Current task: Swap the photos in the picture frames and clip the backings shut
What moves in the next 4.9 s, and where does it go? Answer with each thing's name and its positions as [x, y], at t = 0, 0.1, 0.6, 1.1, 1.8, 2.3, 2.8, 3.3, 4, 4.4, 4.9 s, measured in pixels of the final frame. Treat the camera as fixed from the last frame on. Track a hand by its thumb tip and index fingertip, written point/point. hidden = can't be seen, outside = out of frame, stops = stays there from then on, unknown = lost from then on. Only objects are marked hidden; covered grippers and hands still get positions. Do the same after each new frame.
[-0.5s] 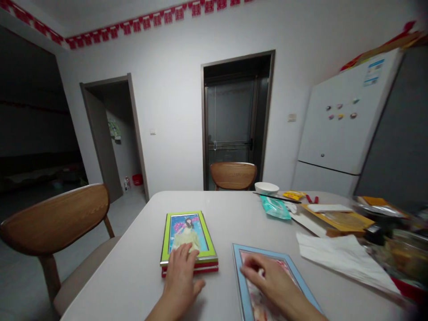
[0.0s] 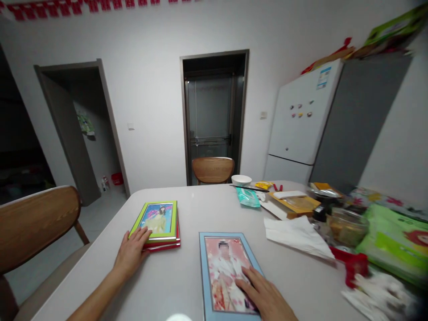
light blue picture frame: [229, 272] [225, 271] [234, 269] [229, 274] [221, 282] [218, 277] [214, 268] [213, 269] [217, 280] [210, 280] [203, 278]
left hand: [146, 249]/[153, 232] [154, 250]/[157, 231] outside/[217, 276] unknown
right hand: outside/[234, 279] outside/[231, 274] [254, 271]/[254, 254] outside/[204, 281] [244, 306]/[240, 281] [228, 310]/[223, 312] [212, 293]/[208, 289] [207, 269]/[204, 265] [235, 275]/[232, 263] [229, 271]/[225, 265] [222, 262]/[217, 258]

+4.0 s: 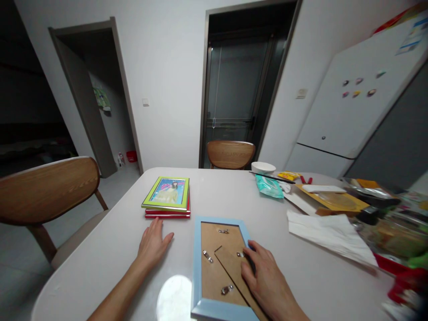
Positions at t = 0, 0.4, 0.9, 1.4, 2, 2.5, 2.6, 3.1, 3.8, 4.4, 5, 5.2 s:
light blue picture frame: [226, 263] [219, 263] [213, 260] [211, 260] [212, 260] [214, 261] [214, 263] [214, 263] [212, 263] [210, 262] [213, 266] [214, 261]
left hand: [170, 232]/[163, 220] outside/[211, 281] [203, 318]/[198, 302] outside/[195, 302] outside/[194, 302] outside/[195, 306] outside/[195, 307] outside/[195, 308] outside/[194, 306] [202, 315]/[195, 305] outside/[196, 309] outside/[196, 309]
right hand: [246, 261]/[243, 249] [240, 256]/[234, 250] [232, 246]/[227, 241] [231, 246]/[227, 240] [228, 248]/[223, 246] [233, 253]/[228, 256] [234, 253]/[229, 257] [232, 252]/[230, 257] [213, 232]/[214, 239] [205, 226]/[207, 230] [208, 227]/[208, 235] [196, 253]/[194, 259]

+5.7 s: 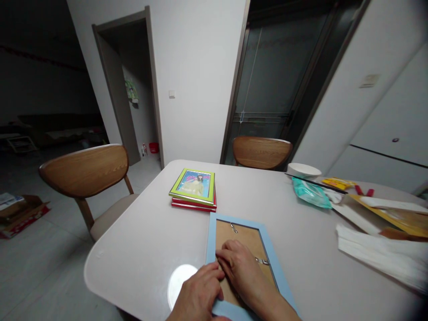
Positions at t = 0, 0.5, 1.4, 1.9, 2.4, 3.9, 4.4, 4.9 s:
light blue picture frame: [245, 260] [246, 264] [248, 264] [263, 243] [266, 255] [294, 249] stops
lime green picture frame: [194, 185] [194, 185] [194, 185] [194, 185] [194, 185] [207, 201] [221, 255] [219, 263]
brown backing board with stand: hidden hidden hidden hidden hidden hidden [221, 252] [219, 262]
photo of woman in yellow dress with paper insert: [194, 184] [194, 184] [194, 184] [194, 184] [194, 184] [207, 199] hidden hidden
left hand: outside/[225, 303] outside/[226, 303] [239, 316]/[227, 301] [284, 299]/[247, 242] [272, 287]/[262, 260] [201, 223]/[198, 213] [203, 258]/[198, 220] [190, 265]/[185, 236]
right hand: [219, 256]/[220, 267] [246, 282]/[233, 278] [284, 279]/[278, 257] [286, 276]/[270, 225] [299, 273]/[293, 254] [229, 207]/[226, 200] unknown

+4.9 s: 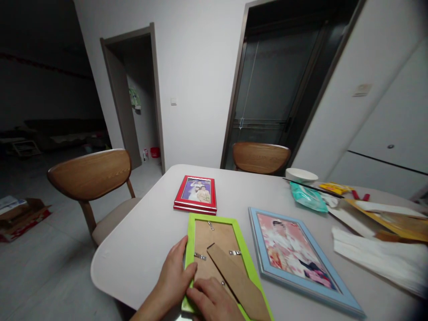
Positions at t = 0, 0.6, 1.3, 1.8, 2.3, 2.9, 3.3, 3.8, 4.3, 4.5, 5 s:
lime green picture frame: [219, 263] [220, 264] [219, 261] [219, 263] [218, 264] [219, 263] [216, 260] [238, 236] [222, 265] [223, 263] [229, 254]
brown backing board with stand: [220, 261] [219, 261] [218, 255] [217, 259] [216, 262] [215, 256] [214, 256] [203, 251] [159, 254] [160, 255] [151, 254]
photo of woman in yellow dress with paper insert: hidden hidden hidden hidden hidden hidden hidden hidden [222, 263] [223, 262] [224, 250]

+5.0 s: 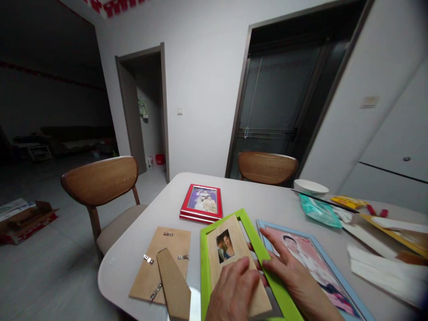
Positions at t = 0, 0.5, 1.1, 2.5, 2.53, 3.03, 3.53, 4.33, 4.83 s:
lime green picture frame: [239, 267] [230, 273] [231, 275] [232, 271] stops
brown backing board with stand: [164, 266] [164, 266] [164, 266] [164, 266] [164, 266] [164, 266] [168, 261] [193, 244] [231, 265]
photo of woman in yellow dress with paper insert: [234, 263] [195, 253] [197, 267] [240, 275] [240, 275] [235, 270] [229, 264] [229, 264] hidden
left hand: outside/[257, 272] [187, 272]/[184, 243] [171, 284]/[172, 254] [219, 315]/[217, 274] [221, 320]/[219, 278] [216, 310]/[224, 284] [149, 299]/[154, 267] [189, 282]/[191, 249] outside/[231, 272]
right hand: [258, 256]/[260, 230] [258, 270]/[256, 250] [248, 267]/[246, 252] [259, 259]/[250, 245] [257, 258]/[250, 244] [249, 254]/[246, 252] [224, 267]/[222, 252] [233, 296]/[219, 269] unknown

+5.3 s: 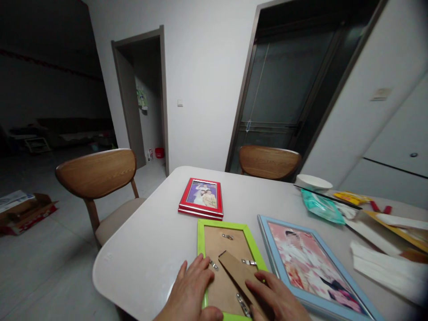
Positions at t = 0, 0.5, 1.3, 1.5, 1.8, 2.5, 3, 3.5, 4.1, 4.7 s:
lime green picture frame: [231, 270] [229, 266] [230, 267] [230, 267] [230, 265] [231, 268] [230, 268] [230, 269] [228, 266] [228, 262]
brown backing board with stand: [231, 269] [229, 265] [231, 266] [230, 264] [230, 260] [233, 261] [232, 262] [232, 263] [228, 266] [228, 263]
left hand: [222, 320]/[217, 278] outside/[217, 308] [212, 320]/[217, 305] [210, 320]/[217, 305] outside/[218, 303] outside/[214, 307] outside/[215, 307] outside/[215, 307] [220, 318]/[215, 307] [214, 303]/[215, 307]
right hand: [253, 302]/[241, 281] [251, 268]/[244, 262] [248, 274]/[241, 272] [237, 297]/[229, 303] [233, 297]/[223, 302] [210, 256]/[208, 265] [210, 258]/[207, 265] [210, 257]/[208, 263] [229, 239]/[225, 238] [224, 229]/[223, 234]

